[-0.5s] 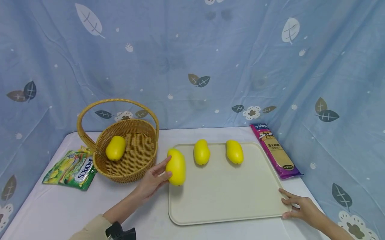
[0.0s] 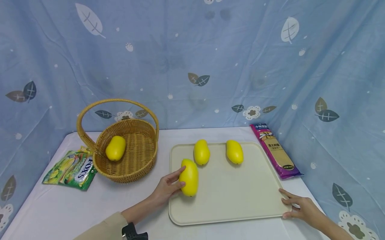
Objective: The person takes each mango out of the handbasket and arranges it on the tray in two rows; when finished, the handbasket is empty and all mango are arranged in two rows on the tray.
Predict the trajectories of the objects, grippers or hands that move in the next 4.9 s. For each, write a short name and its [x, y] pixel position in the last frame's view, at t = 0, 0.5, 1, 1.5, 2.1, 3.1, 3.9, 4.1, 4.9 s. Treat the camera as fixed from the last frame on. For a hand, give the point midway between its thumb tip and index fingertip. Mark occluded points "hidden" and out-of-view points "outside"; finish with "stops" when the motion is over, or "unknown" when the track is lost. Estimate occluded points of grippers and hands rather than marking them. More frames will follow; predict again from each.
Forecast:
yellow mango: [189, 177] [205, 182] [222, 187] [237, 186] [242, 185] stops
left hand: [187, 176] [203, 181] [221, 185] [237, 184] [243, 182] [241, 183] [209, 172] [189, 164] [119, 142]

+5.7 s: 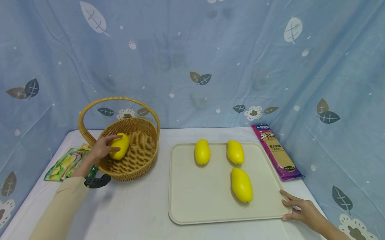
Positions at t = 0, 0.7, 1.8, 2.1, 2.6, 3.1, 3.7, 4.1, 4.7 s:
yellow mango: [120, 146] [126, 146] [135, 146] [141, 148] [150, 152] [164, 164] [180, 180] [189, 183] [202, 184]
left hand: [119, 143] [126, 143] [133, 142] [136, 143] [146, 148] [162, 162] [179, 179] [190, 181] [204, 181]

